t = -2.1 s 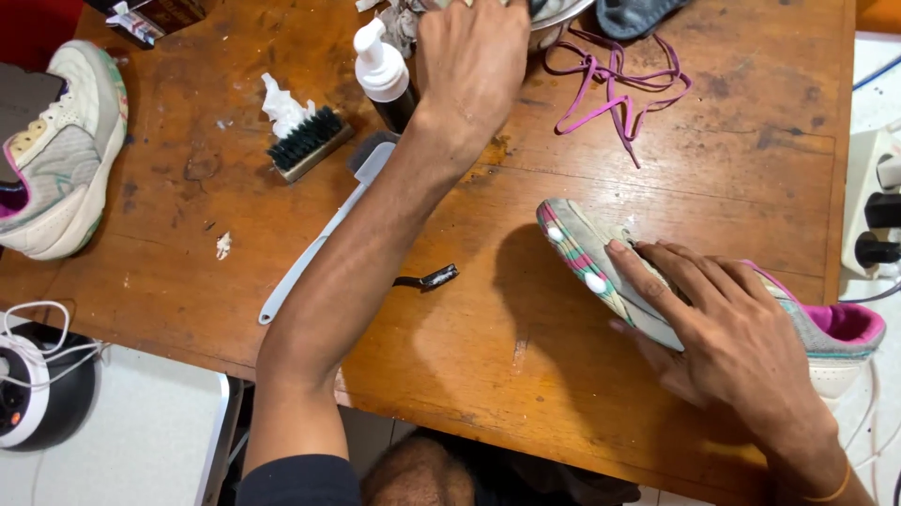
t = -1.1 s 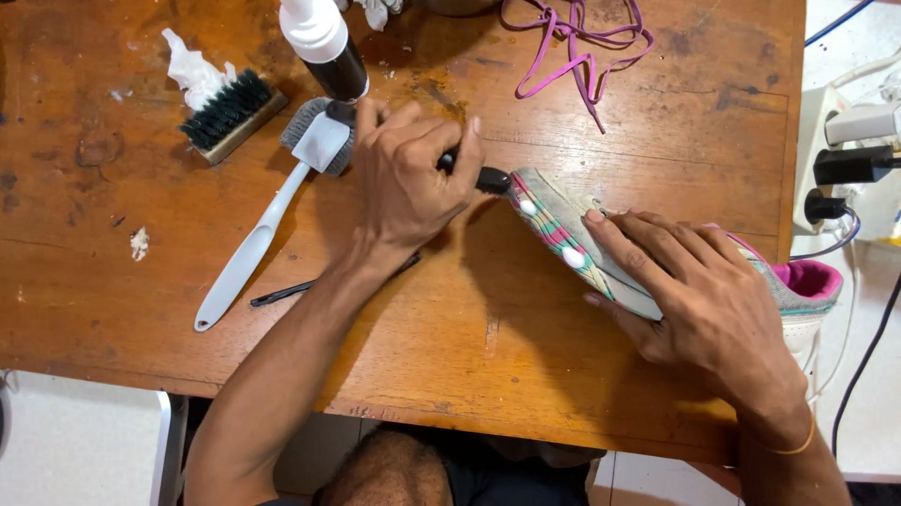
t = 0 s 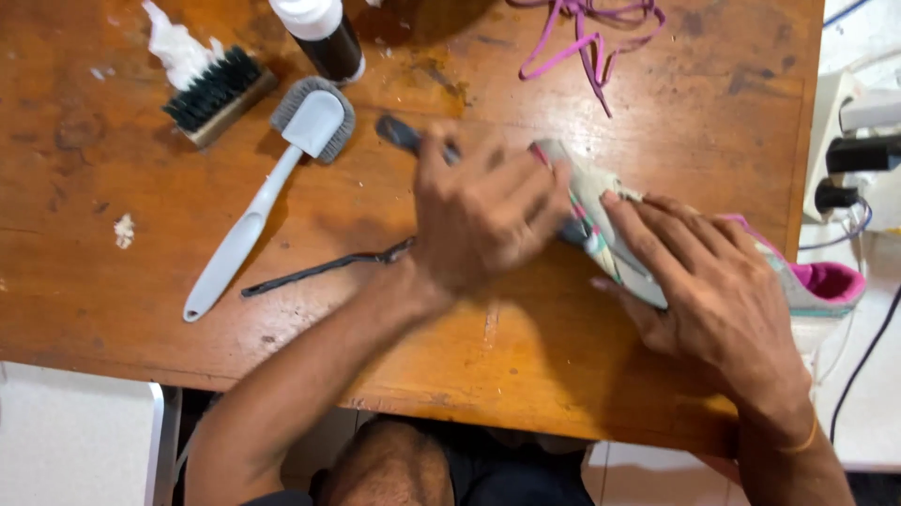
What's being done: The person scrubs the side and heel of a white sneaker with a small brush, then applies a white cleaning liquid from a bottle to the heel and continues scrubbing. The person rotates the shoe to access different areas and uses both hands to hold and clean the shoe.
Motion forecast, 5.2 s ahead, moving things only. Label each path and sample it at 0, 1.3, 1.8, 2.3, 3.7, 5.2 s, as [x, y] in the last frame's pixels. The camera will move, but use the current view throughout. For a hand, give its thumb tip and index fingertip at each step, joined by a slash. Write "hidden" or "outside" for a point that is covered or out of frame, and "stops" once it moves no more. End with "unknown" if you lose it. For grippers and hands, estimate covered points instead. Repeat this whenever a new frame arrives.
black brush with thick handle: [481, 180] [472, 145] [492, 167] [481, 154] [528, 225] [468, 160]
left hand: [535, 136]/[511, 167] [558, 143]/[534, 166] [591, 186]/[561, 205] [586, 176]/[556, 195] [602, 198]/[581, 207] [550, 133]/[519, 171]
right hand: [597, 273]/[610, 200] [594, 267]/[619, 193] [605, 260]/[633, 186] [599, 262]/[630, 184] [609, 276]/[645, 179] [596, 266]/[616, 199]

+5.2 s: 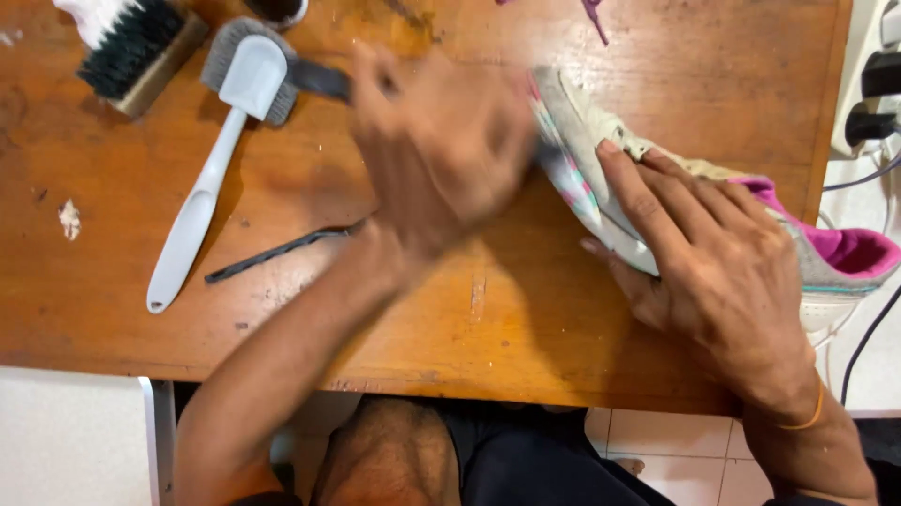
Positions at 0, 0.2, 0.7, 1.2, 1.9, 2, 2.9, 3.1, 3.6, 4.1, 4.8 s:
black brush with thick handle: [422, 112] [396, 73] [397, 79] [407, 82] [469, 172] [439, 143] [484, 186] [436, 123] [427, 107] [464, 163] [391, 97]
left hand: [518, 68]/[489, 120] [516, 59]/[484, 114] [515, 55]/[488, 108] [532, 86]/[496, 137] [596, 145]/[545, 188] [594, 148]/[543, 192] [573, 137]/[534, 179] [564, 117]/[522, 162] [562, 108]/[520, 159] [591, 139]/[538, 177] [477, 44]/[450, 111]
right hand: [587, 225]/[608, 146] [583, 227]/[606, 148] [580, 227]/[598, 147] [586, 228]/[607, 142] [605, 233]/[611, 138] [604, 234]/[610, 141] [589, 230]/[610, 137] [596, 233]/[610, 142] [595, 234]/[614, 140] [608, 236]/[610, 139] [589, 241]/[603, 151]

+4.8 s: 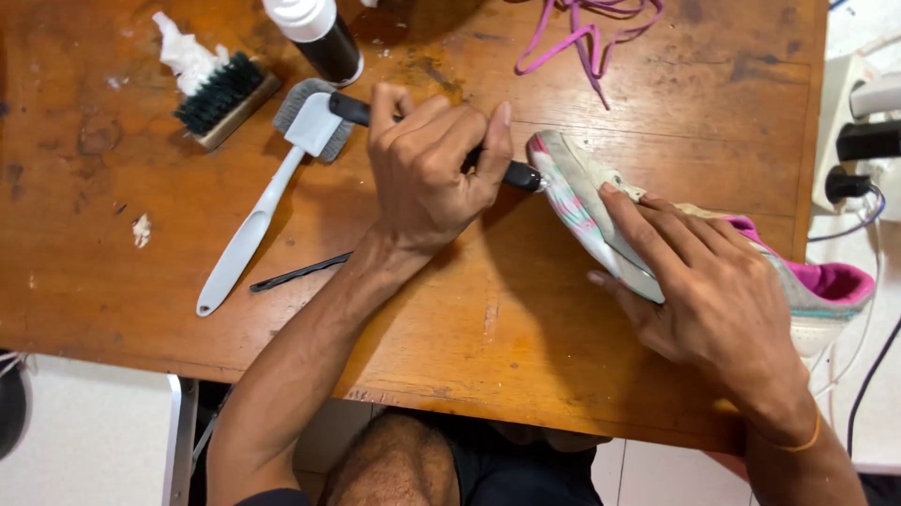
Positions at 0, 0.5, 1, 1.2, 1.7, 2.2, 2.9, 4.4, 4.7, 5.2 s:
white and grey sneaker with pink lining: [693, 242] [690, 247] [682, 250] [663, 269] [639, 278] [637, 278] [636, 276] [675, 254] stops
black brush with thick handle: [436, 142] [422, 137] [418, 140] [417, 141] [421, 138] [419, 143] [418, 144] [451, 157] [436, 139] [453, 158]
left hand: [507, 106]/[482, 155] [484, 99]/[460, 154] [481, 103]/[461, 153] [479, 108]/[465, 148] [480, 110]/[468, 145] [485, 120]/[470, 150] [484, 122]/[465, 156] [516, 132]/[494, 175] [510, 126]/[493, 169] [513, 132]/[493, 178]
right hand: [596, 272]/[608, 194] [595, 267]/[604, 197] [592, 271]/[603, 200] [583, 297]/[578, 225] [563, 315]/[554, 253] [564, 313]/[554, 250] [562, 313]/[558, 249] [589, 277]/[591, 208] stops

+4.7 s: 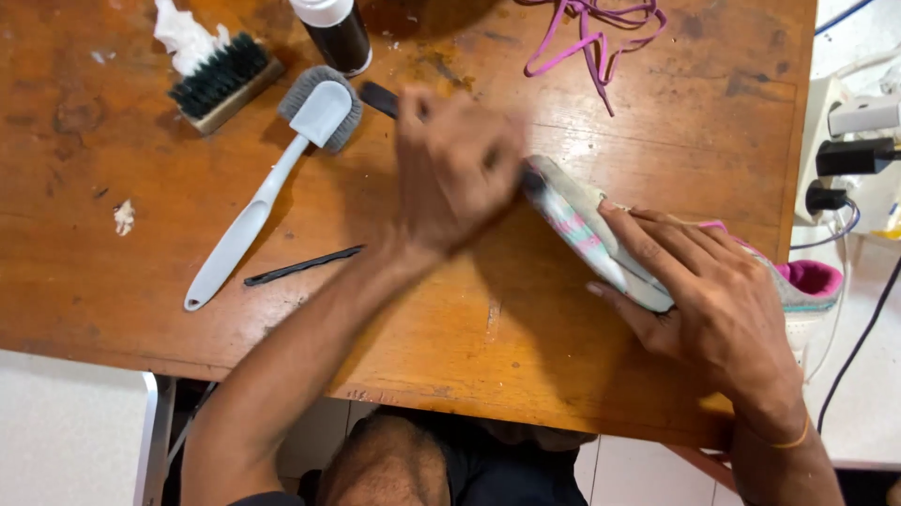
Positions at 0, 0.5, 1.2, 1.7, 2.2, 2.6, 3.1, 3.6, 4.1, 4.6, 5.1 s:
white and grey sneaker with pink lining: [679, 256] [681, 257] [680, 257] [675, 253] [683, 256] [688, 256] [690, 256] [690, 248] [701, 250] stops
black brush with thick handle: [452, 136] [467, 157] [452, 159] [433, 138] [439, 129] [471, 174] [487, 190] [461, 145] [479, 157] [518, 201] [467, 146]
left hand: [530, 127]/[506, 169] [532, 134]/[504, 179] [534, 135]/[504, 182] [515, 124]/[493, 167] [528, 119]/[493, 172] [537, 129]/[499, 184] [556, 154]/[523, 190] [565, 145]/[534, 176] [583, 156]/[549, 177] [593, 174]/[587, 169] [586, 159]/[540, 198]
right hand: [593, 280]/[601, 211] [594, 278]/[601, 210] [590, 277]/[601, 210] [588, 278]/[595, 218] [599, 277]/[597, 219] [599, 278]/[600, 217] [602, 273]/[605, 209] [595, 274]/[611, 201] [599, 272]/[618, 197] stops

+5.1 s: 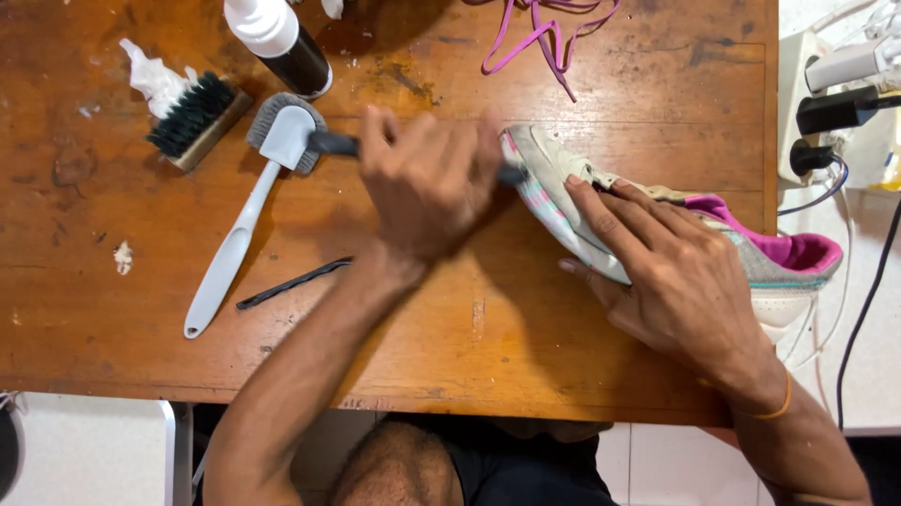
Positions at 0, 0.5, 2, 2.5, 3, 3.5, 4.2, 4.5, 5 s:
black brush with thick handle: [417, 157] [450, 175] [421, 158] [447, 173] [468, 204] [432, 166] [475, 218] [454, 197] [409, 154]
left hand: [529, 156]/[497, 199] [529, 151]/[520, 155] [530, 158]/[496, 198] [518, 151]/[494, 185] [534, 165]/[509, 193] [527, 155]/[499, 188] [528, 188]/[522, 205] [525, 161]/[493, 195] [505, 144]/[480, 192]

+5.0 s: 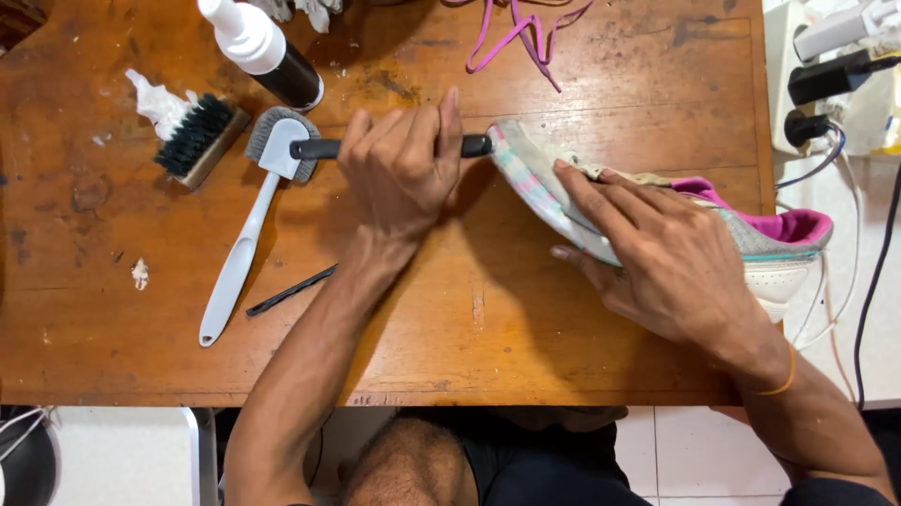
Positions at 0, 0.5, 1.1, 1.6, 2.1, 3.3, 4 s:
black brush with thick handle: [393, 148] [434, 174] [422, 170] [448, 201] [414, 172] [465, 211] [413, 146]
left hand: [484, 131]/[466, 180] [502, 146]/[482, 178] [494, 131]/[476, 174] [506, 146]/[485, 187] [498, 135]/[476, 182] [551, 203]/[526, 183] [482, 124]/[469, 155]

